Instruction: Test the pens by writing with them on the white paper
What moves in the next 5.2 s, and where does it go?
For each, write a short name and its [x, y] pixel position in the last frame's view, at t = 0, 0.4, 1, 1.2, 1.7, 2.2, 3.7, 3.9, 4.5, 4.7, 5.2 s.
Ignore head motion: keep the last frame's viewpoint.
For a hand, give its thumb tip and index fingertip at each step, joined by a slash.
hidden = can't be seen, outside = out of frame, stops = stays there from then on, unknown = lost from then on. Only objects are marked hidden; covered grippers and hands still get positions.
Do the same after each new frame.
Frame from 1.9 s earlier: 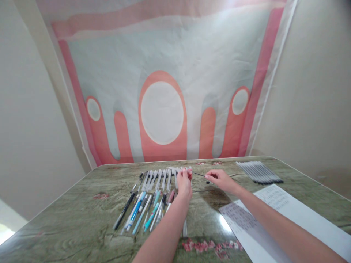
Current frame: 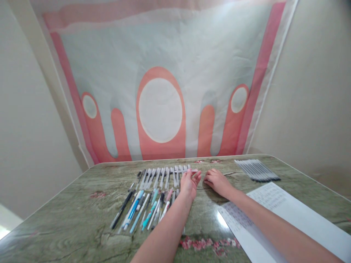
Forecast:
clear gel pen with black end: [188, 171] [190, 172] [191, 172] [192, 172] [193, 172] [193, 172] [195, 172] stops
left hand: [190, 169]/[191, 171] [193, 170]/[194, 172] [196, 171]/[197, 173] [196, 171]/[197, 173] [197, 170]/[197, 173] [197, 170]/[197, 173] [199, 170]/[198, 171] stops
right hand: [205, 181]/[205, 182] [208, 173]/[203, 171] [207, 174]/[204, 172] [207, 174]/[204, 172] [208, 174]/[205, 173] [208, 174]/[206, 174] [210, 173]/[208, 175] [211, 171]/[209, 178] [210, 172]/[208, 177] [209, 174]/[208, 175] [211, 172]/[210, 179]

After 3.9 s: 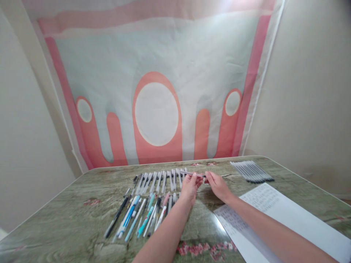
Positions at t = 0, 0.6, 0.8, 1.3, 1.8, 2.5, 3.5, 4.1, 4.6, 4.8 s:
clear gel pen with black end: [192, 174] [193, 174] [192, 173] [192, 173] [193, 174] [192, 173] [202, 171] [245, 182] [266, 199] [267, 200]
white paper with handwriting: [279, 225] [279, 225] [279, 225] [279, 225] [279, 225] [279, 225] [279, 225] [287, 239] [281, 233] [280, 230]
left hand: [197, 173]/[196, 175] [196, 173]/[195, 174] [196, 173]/[195, 174] [198, 173]/[197, 174] [198, 173]/[197, 174] [197, 173]/[196, 174] [207, 176]/[208, 180] outside/[288, 244] outside/[288, 250] outside/[283, 249]
right hand: [208, 174]/[206, 181] [207, 175]/[204, 180] [205, 177]/[205, 178] [207, 175]/[206, 182] [207, 175]/[206, 182] [205, 174]/[205, 183] [211, 174]/[203, 168] [238, 185]/[235, 185] [248, 200]/[247, 201] [248, 201]/[248, 202]

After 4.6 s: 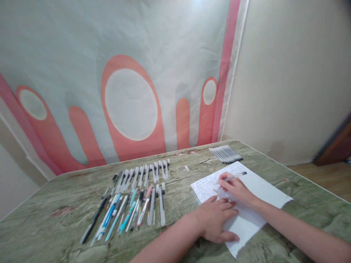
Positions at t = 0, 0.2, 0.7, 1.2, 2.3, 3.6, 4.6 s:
left hand: [241, 242]/[246, 214] [238, 236]/[243, 215] [239, 237]/[238, 212] [238, 238]/[238, 212] unknown

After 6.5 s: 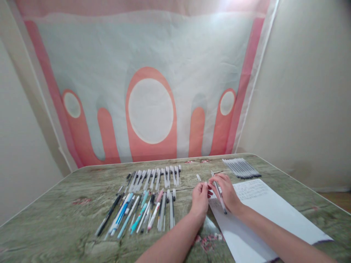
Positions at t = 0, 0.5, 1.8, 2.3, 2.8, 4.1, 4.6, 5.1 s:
clear gel pen with black end: [219, 194] [220, 195] [226, 196] [228, 196] [228, 196] [225, 194] [206, 181] [207, 187]
left hand: [207, 183]/[211, 188] [208, 182]/[210, 189] [205, 181]/[208, 186] [206, 181]/[208, 184] [207, 181]/[209, 185] [206, 182]/[209, 186] [192, 181]/[192, 181] [198, 179]/[197, 178]
right hand: [212, 184]/[210, 182] [213, 185]/[211, 183] [215, 189]/[210, 182] [215, 190]/[214, 187] [214, 190]/[214, 187] [213, 190]/[211, 188] [201, 180]/[198, 172] [202, 184]/[199, 177]

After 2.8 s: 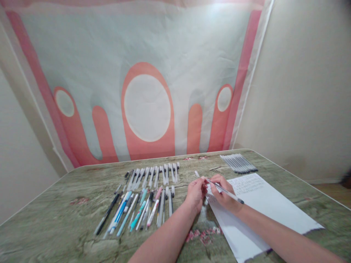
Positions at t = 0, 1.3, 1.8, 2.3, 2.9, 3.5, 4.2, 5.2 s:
clear gel pen with black end: [225, 191] [222, 189] [204, 177] [205, 183] [216, 187] [212, 186] [206, 184] [204, 186]
left hand: [205, 178]/[207, 181] [204, 178]/[207, 182] [190, 177]/[190, 178] [196, 175]/[195, 175] [195, 177]/[192, 176] [197, 177]/[196, 177] [196, 177]/[190, 174] [200, 176]/[191, 170]
right hand: [212, 186]/[212, 183] [211, 186]/[209, 184] [200, 177]/[196, 169] [201, 180]/[197, 174] [207, 183]/[203, 181] [204, 183]/[204, 183] [206, 185]/[203, 183] [207, 190]/[201, 189]

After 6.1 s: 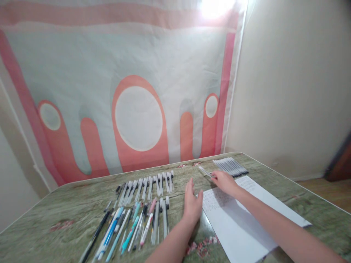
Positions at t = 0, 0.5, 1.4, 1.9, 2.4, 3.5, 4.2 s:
clear gel pen with black end: [207, 174] [217, 167] [219, 166] [218, 166] [216, 167] stops
translucent pen cap: [201, 169] [214, 162] [214, 162] [213, 162] [213, 163] hidden hidden
left hand: [203, 192]/[194, 180] [214, 210]/[211, 191] [213, 211]/[211, 193] [213, 212]/[212, 195] [214, 203]/[212, 193] [191, 203]/[189, 194] [192, 206]/[192, 195]
right hand: [213, 179]/[212, 178] [222, 172]/[223, 172] [223, 171]/[225, 171] [223, 171]/[224, 171] [217, 170]/[215, 169] [170, 178]/[168, 176] [186, 185]/[182, 181]

